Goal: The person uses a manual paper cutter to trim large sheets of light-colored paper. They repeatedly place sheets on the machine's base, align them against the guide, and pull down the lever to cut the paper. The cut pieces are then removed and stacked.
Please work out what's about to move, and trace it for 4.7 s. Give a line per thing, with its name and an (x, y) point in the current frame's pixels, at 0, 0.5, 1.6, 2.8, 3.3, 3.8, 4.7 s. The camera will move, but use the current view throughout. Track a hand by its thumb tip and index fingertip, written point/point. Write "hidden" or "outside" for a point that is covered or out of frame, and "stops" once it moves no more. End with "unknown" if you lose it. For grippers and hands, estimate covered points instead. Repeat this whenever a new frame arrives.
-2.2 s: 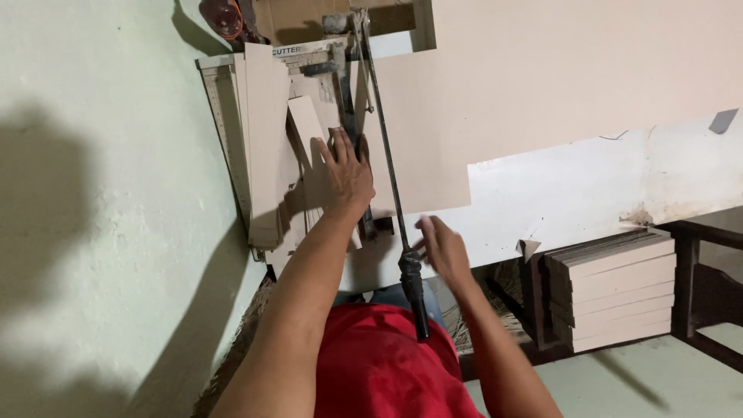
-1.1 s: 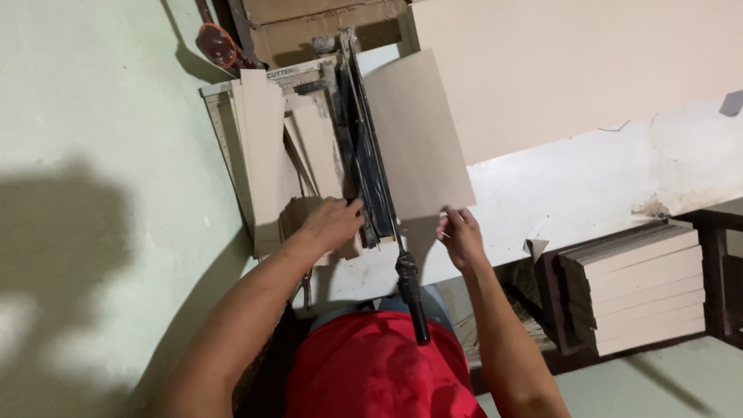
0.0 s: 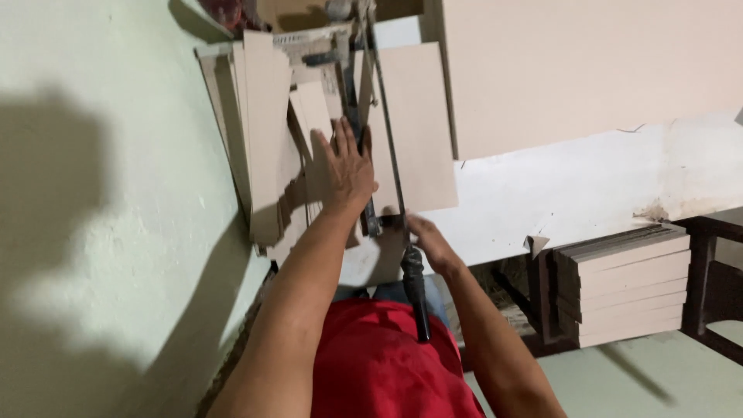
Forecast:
paper cutter lever with black handle: (401, 207) (393, 173) (398, 204) (392, 179) (401, 206) (401, 206) (393, 182)
small beige paper sheet: (409, 130) (409, 130) (425, 143) (408, 138) (408, 138) (413, 146) (396, 138)
beige paper strip: hidden (372, 120) (325, 147) (325, 138) (325, 138) hidden hidden
beige paper strip: hidden hidden hidden hidden (374, 145) (324, 146) (319, 144)
left hand: (380, 187)/(364, 131) (379, 185)/(370, 129) (359, 217)/(362, 202) (379, 196)/(368, 136) (371, 173)/(382, 167) (362, 213)/(366, 200) (377, 199)/(369, 141)
right hand: (407, 206)/(397, 216) (397, 271)/(414, 238) (459, 205)/(461, 187) (400, 279)/(411, 242) (417, 253)/(425, 232) (428, 200)/(429, 190) (391, 284)/(414, 242)

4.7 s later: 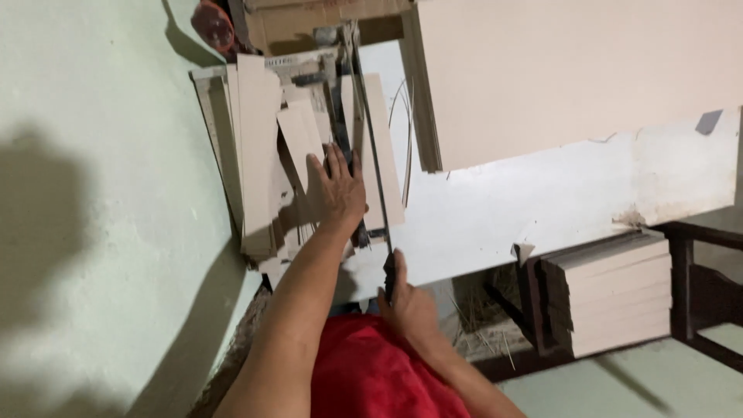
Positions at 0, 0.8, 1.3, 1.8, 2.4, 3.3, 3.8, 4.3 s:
paper cutter lever with black handle: (380, 192) (387, 214) (387, 214) (387, 214) (387, 214) (387, 214) (378, 183) (391, 223)
small beige paper sheet: (378, 151) (378, 151) (393, 142) (395, 160) (369, 162) (361, 156) (361, 156) (367, 168)
beige paper strip: hidden (354, 152) (309, 168) (307, 163) (301, 158) stops
left hand: (365, 209)/(355, 153) (388, 219)/(377, 208) (344, 232)/(349, 225) (349, 222)/(352, 213) (354, 205)/(356, 194) (361, 204)/(352, 151) (363, 203)/(355, 147) (384, 227)/(376, 225)
right hand: (380, 290)/(401, 248) (405, 258)/(405, 238) (407, 196)/(412, 190) (420, 199)/(422, 197) (389, 208)/(392, 206) (398, 224)/(399, 203) (387, 277)/(398, 241) (400, 297)/(408, 251)

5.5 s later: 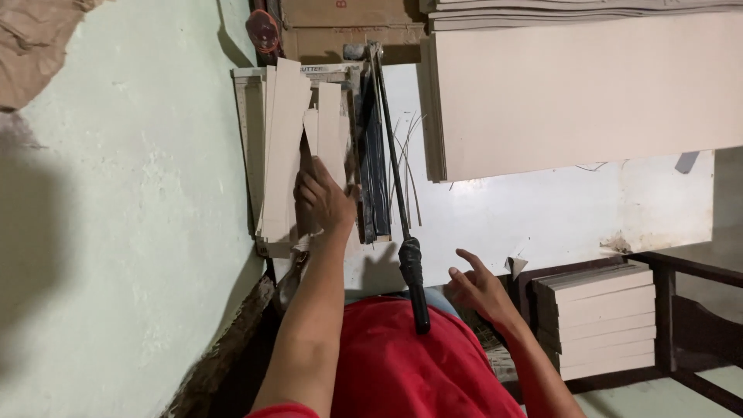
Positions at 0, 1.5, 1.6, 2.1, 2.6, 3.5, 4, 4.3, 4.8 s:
paper cutter lever with black handle: (401, 207) (401, 207) (401, 207) (401, 207) (401, 207) (401, 207) (401, 207) (401, 207) (393, 193)
large beige paper sheet: (592, 93) (592, 93) (601, 99) (618, 91) (627, 86) (531, 147) (518, 136) (521, 126) (521, 126)
left hand: (357, 185)/(314, 158) (422, 109)/(413, 83) (453, 118)/(444, 96) (462, 140)/(442, 133) (505, 115)/(502, 113) (373, 187)/(365, 170) (378, 189)/(369, 140) stops
right hand: (446, 268)/(455, 252) (506, 160)/(507, 170) (508, 160)/(508, 169) (523, 143)/(516, 162) (550, 156)/(536, 170) (422, 211)/(416, 223) (419, 203)/(414, 217) (407, 235)/(415, 218) (392, 273)/(409, 241)

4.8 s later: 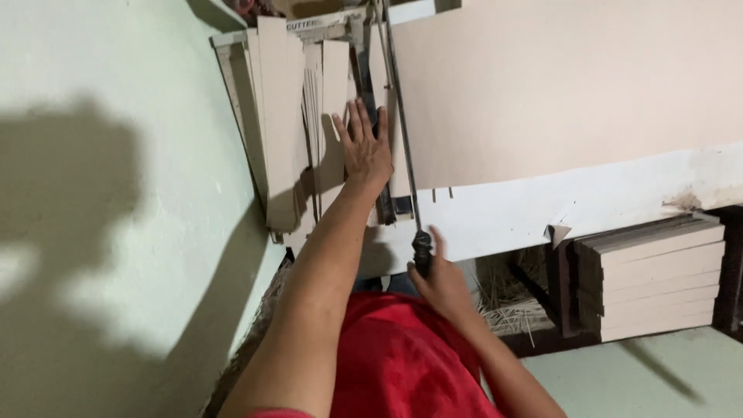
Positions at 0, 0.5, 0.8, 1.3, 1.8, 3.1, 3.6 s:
paper cutter lever with black handle: (411, 174) (418, 198) stops
large beige paper sheet: (575, 84) (584, 92) (595, 110) (593, 134) (576, 99) (596, 93) (610, 100)
beige paper strip: (389, 116) (349, 131) (344, 133) (340, 116) (340, 116) (340, 116) hidden
beige paper strip: hidden hidden hidden hidden hidden (379, 143) (332, 129)
left hand: (387, 169)/(384, 113) (372, 204)/(371, 215) (365, 191)/(368, 187) (369, 170)/(371, 162) (392, 167)/(381, 122) (400, 207)/(393, 212) (353, 208)/(357, 197)
right hand: (414, 269)/(432, 230) (522, 177)/(517, 186) (506, 200)/(508, 204) (535, 218)/(538, 226) (481, 194)/(486, 190) (423, 179)/(414, 167) (465, 172)/(470, 177)

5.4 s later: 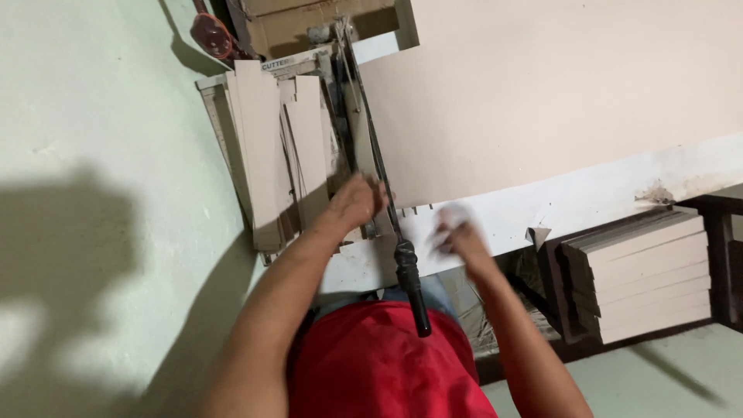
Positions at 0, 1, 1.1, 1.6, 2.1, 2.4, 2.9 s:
paper cutter lever with black handle: (391, 207) (391, 207) (391, 207) (383, 183) (391, 204) stops
large beige paper sheet: (557, 107) (557, 107) (557, 107) (557, 107) (559, 108) (549, 129) (536, 109)
beige paper strip: (363, 145) (315, 131) (315, 131) (315, 131) hidden hidden hidden
beige paper strip: hidden hidden hidden (365, 144) (321, 150) (310, 132) (310, 132)
left hand: (363, 171)/(366, 176) (370, 190)/(355, 139) (368, 189)/(355, 139) (368, 187)/(361, 141) (345, 218)/(352, 212) (352, 193)/(353, 174) (369, 194)/(350, 148)
right hand: (444, 217)/(451, 212) (439, 202)/(441, 219) (416, 227)/(424, 216) (390, 273)/(405, 234) (482, 186)/(481, 199) (462, 206)/(462, 217) (416, 221)/(420, 220)

